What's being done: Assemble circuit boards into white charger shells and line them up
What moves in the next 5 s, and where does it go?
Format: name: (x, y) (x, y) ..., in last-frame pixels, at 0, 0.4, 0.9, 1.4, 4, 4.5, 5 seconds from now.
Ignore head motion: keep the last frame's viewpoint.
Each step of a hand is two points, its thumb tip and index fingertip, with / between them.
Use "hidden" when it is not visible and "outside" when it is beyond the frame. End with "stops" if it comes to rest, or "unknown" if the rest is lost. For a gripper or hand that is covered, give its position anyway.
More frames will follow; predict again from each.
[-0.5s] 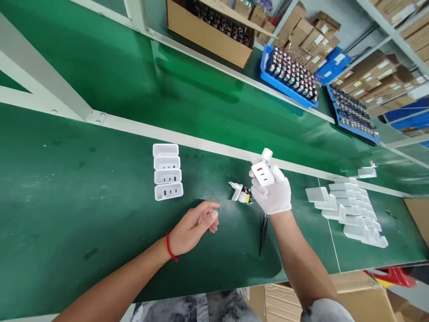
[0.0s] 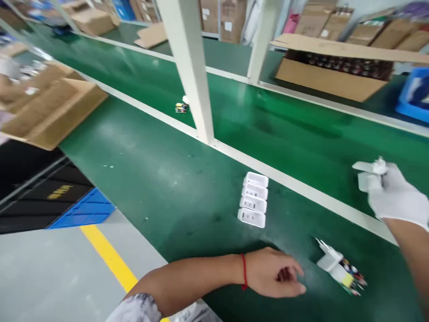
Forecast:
white charger with plug cap: (370, 178) (414, 193) stops
white charger shell: (252, 217) (252, 217) (255, 218) (290, 271) (301, 272) stops
circuit board with plug cap: (343, 271) (343, 271) (343, 271) (350, 275) hidden (322, 283) (318, 281)
left hand: (309, 302)/(301, 281) (302, 291)/(299, 278) (257, 230)/(258, 221) (280, 282)/(297, 264) (295, 274)/(316, 263) stops

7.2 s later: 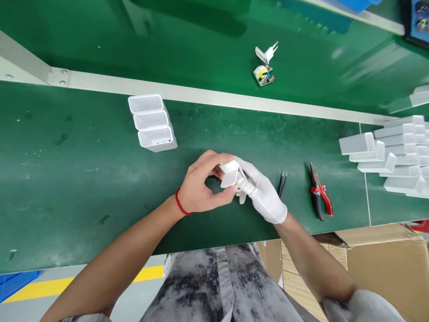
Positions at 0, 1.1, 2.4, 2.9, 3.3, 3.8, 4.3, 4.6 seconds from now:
white charger shell: (240, 181) (274, 47) (350, 64) stops
circuit board with plug cap: (231, 174) (282, 22) (371, 39) (371, 39) (371, 39) (371, 39) (371, 39) hidden
circuit board with plug cap: (264, 72) (264, 72) (264, 72) (390, 60) hidden hidden (227, 203) (218, 189)
white charger shell: (357, 144) (357, 144) (281, 133) (239, 158) (221, 172) (227, 178) (230, 181) (230, 184)
white charger shell: (367, 154) (367, 154) (352, 141) (309, 136) stops
left hand: (236, 186)/(238, 160) (212, 158)/(219, 155) (295, 138)/(309, 104) (254, 160)/(262, 135) (230, 183)/(230, 153) (233, 208)/(212, 182) (232, 194)/(232, 172) (233, 194)/(231, 172)
right hand: (234, 172)/(227, 158) (263, 75)/(280, 38) (305, 119)/(304, 111) (336, 82)/(345, 67) outside/(419, 49) (309, 176)/(284, 127) (241, 208)/(269, 131) (235, 205)/(272, 140)

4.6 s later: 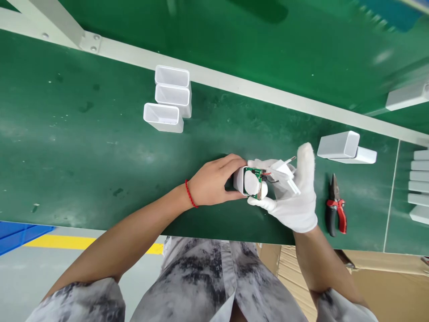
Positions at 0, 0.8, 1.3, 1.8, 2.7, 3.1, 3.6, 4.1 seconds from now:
circuit board with plug cap: (255, 182) (255, 181) (253, 179) (252, 180) (250, 179) (251, 178) (244, 171) (248, 175)
white charger shell: (240, 181) (241, 176) (240, 176) (243, 178) (255, 186) (274, 192) (267, 183) (267, 178)
left hand: (247, 192)/(248, 169) (249, 190)/(248, 169) (247, 189)/(250, 168) (246, 191)/(249, 169) (263, 194)/(267, 154) (254, 174)/(247, 167) (253, 182)/(247, 165) (246, 181)/(247, 164)
right hand: (249, 203)/(311, 140) (252, 196)/(286, 148) (251, 193)/(275, 142) (253, 200)/(281, 156) (245, 193)/(247, 163) (247, 189)/(246, 163) (250, 173)/(243, 157) (264, 169)/(246, 158)

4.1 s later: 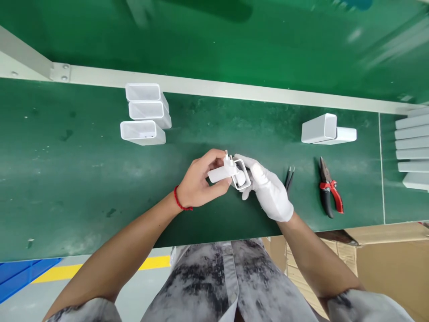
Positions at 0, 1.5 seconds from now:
circuit board with plug cap: (235, 174) (284, 130)
white charger shell: (240, 176) (274, 150)
left hand: (231, 181)/(228, 163) (227, 175)/(229, 152)
right hand: (246, 166)/(231, 157) (295, 132)/(256, 127)

